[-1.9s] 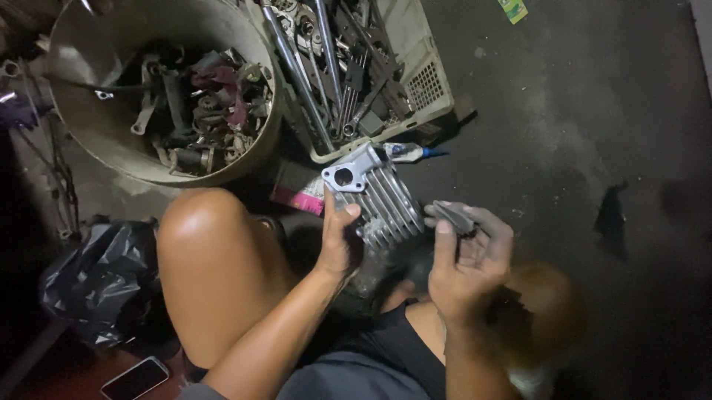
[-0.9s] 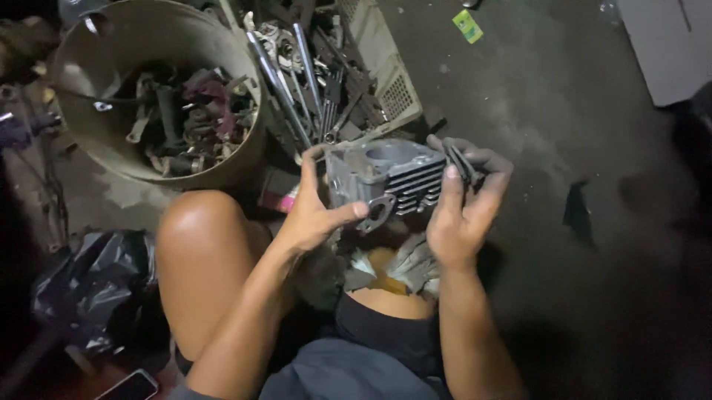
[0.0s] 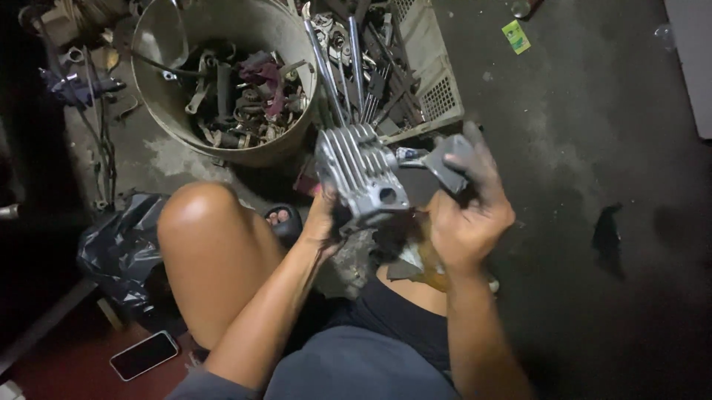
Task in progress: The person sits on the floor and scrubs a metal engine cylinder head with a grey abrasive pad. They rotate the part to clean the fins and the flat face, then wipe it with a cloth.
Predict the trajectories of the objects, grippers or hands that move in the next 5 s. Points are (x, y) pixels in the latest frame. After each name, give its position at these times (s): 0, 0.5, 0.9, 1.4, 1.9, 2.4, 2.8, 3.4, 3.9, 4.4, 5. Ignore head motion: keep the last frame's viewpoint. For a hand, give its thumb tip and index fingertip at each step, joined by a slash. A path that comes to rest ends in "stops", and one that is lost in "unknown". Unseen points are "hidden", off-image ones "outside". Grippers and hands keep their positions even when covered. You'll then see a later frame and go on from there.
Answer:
finned metal engine cylinder: (362, 176) (366, 186) (362, 192) (368, 204) (374, 197) (377, 197) (379, 198) (379, 201) stops
grey abrasive pad: (449, 163) (441, 184) (426, 180) (426, 198) (422, 188) (427, 182) (429, 185) (430, 194) stops
left hand: (337, 184)/(342, 179) (337, 187)/(342, 173) (362, 190)/(350, 176) (380, 199)/(356, 185) (392, 195)/(365, 174) (396, 193)/(371, 180) (400, 199)/(375, 177) stops
right hand: (442, 162)/(444, 155) (433, 193)/(429, 189) (423, 192)/(442, 172) (416, 194)/(430, 210) (410, 187)/(422, 217) (417, 181)/(420, 211) (425, 182)/(424, 209) (426, 190)/(427, 220) (427, 186)/(430, 219) (424, 192)/(428, 224) (429, 187)/(432, 220)

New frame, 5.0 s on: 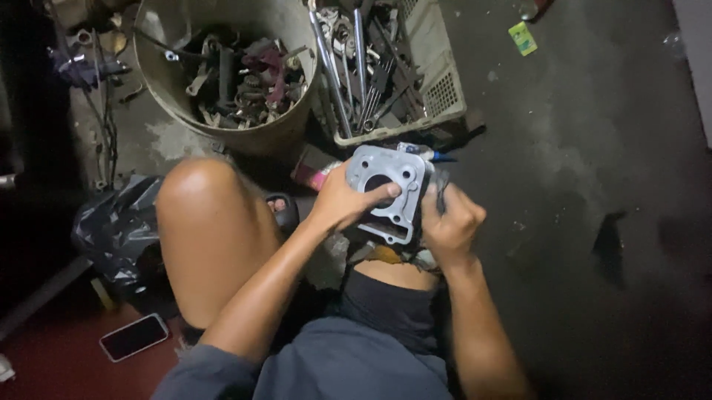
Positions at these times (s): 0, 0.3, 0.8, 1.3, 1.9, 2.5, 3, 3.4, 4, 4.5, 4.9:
grey abrasive pad: (438, 186) (441, 185) (444, 177) (438, 188) (438, 188) (436, 188) (445, 182) (441, 183) (442, 173) (435, 185) (437, 171)

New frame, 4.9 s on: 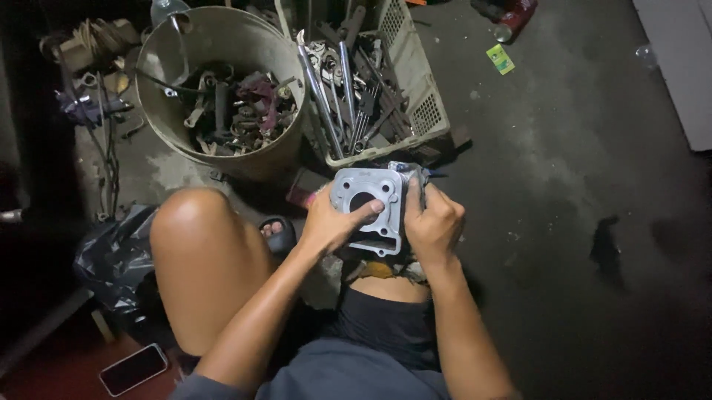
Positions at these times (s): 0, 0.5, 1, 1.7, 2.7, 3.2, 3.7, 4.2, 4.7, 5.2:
finned metal engine cylinder: (369, 211) (368, 208) (371, 212) (370, 207) (361, 202) (373, 204) (395, 224) (394, 233) (380, 201) (378, 211)
grey abrasive pad: (418, 182) (415, 199) (421, 187) (417, 193) (477, 167) (439, 177) (463, 201) (460, 204) (449, 191) (446, 206)
left hand: (391, 202)/(365, 189) (388, 203)/(360, 190) (390, 205)/(363, 192) (390, 202)/(363, 188) (343, 182)/(345, 186) (339, 175)/(377, 189) (362, 202)/(387, 208) (360, 211)/(390, 226) (348, 181)/(357, 192) (374, 191)/(368, 196)
right hand: (415, 179)/(418, 214) (412, 196)/(417, 226) (414, 184)/(419, 217) (412, 191)/(419, 229) (481, 167)/(449, 184) (429, 191)/(422, 194) (453, 208)/(437, 210) (447, 206)/(433, 200) (438, 193)/(444, 204) (437, 203)/(445, 195)

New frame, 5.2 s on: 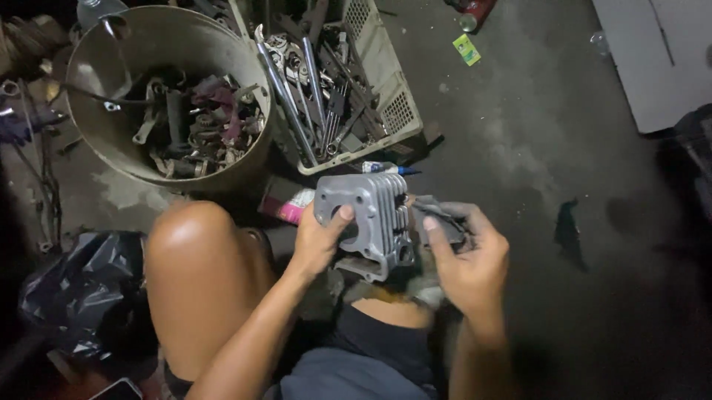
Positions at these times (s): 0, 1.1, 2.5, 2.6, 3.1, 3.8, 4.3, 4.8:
finned metal engine cylinder: (364, 222) (369, 225) (372, 234) (374, 233) (372, 234) (363, 223) stops
grey abrasive pad: (438, 221) (423, 223) (419, 243) (421, 242) (423, 234) (421, 223) (411, 223) (415, 208)
left hand: (358, 203)/(351, 205) (379, 211)/(356, 206) (376, 214)/(358, 212) (376, 213)/(358, 211) (377, 215)/(359, 211) (361, 202)/(346, 215) (363, 205)/(344, 212) (372, 211)/(351, 211)
right hand: (429, 219)/(437, 209) (413, 215)/(412, 225) (419, 229)/(429, 256) (417, 230)/(426, 256) (412, 240)/(425, 257) (413, 238)/(420, 253) (405, 228)/(415, 250) (408, 217)/(411, 236)

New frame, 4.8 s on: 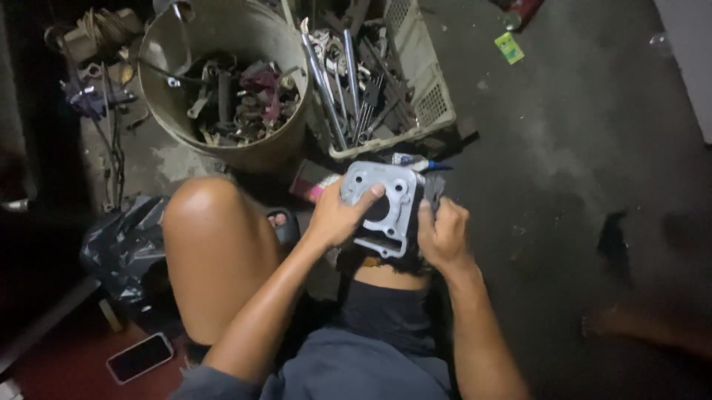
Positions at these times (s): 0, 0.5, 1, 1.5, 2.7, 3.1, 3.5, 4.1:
finned metal engine cylinder: (380, 208) (387, 210) (385, 211) (381, 211) (382, 209) (384, 213) (384, 219) (382, 222)
grey abrasive pad: (433, 192) (440, 202) (434, 204) (429, 205) (433, 202) (434, 210) (442, 196) (433, 184)
right hand: (425, 201)/(427, 219) (431, 211)/(436, 242) (427, 211)/(430, 239) (425, 207)/(434, 237) (426, 211)/(436, 242) (427, 214)/(434, 244) (438, 193)/(436, 222) (434, 177)/(437, 213)

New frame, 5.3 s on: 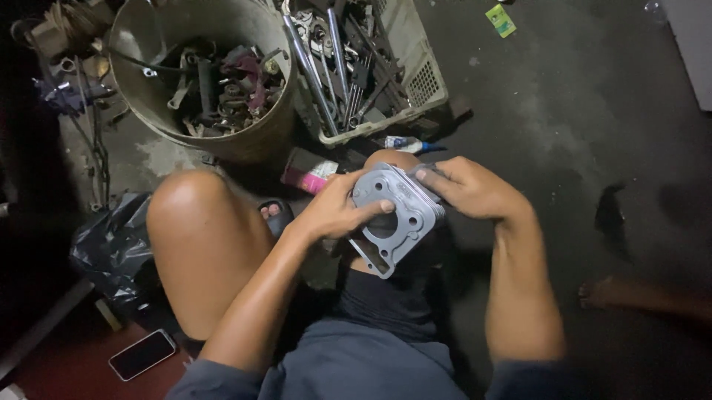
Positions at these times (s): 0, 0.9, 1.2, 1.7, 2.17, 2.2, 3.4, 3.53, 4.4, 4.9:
finned metal engine cylinder: (394, 217) (381, 209) (374, 201) (378, 205) (376, 207) (378, 210) (383, 219) (383, 215) (376, 203) (356, 187)
grey abrasive pad: (424, 174) (422, 182) (428, 175) (418, 164) (423, 175) (424, 173) (435, 192) (437, 205) (412, 221) (415, 228)
left hand: (390, 210)/(381, 188) (377, 191)/(365, 189) (370, 178)/(358, 185) (374, 186)/(362, 187) (372, 188)/(361, 193) (372, 189)/(361, 193) (378, 204)/(374, 182) (377, 204)/(375, 183) (357, 181)/(357, 169) (311, 160)/(339, 166)
right hand: (423, 171)/(448, 204) (428, 172)/(449, 200) (429, 168)/(432, 205) (417, 160)/(432, 186) (422, 171)/(441, 199) (421, 169)/(439, 196) (438, 184)/(451, 227) (435, 197)/(452, 238) (417, 211)/(416, 246) (414, 225)/(418, 225)

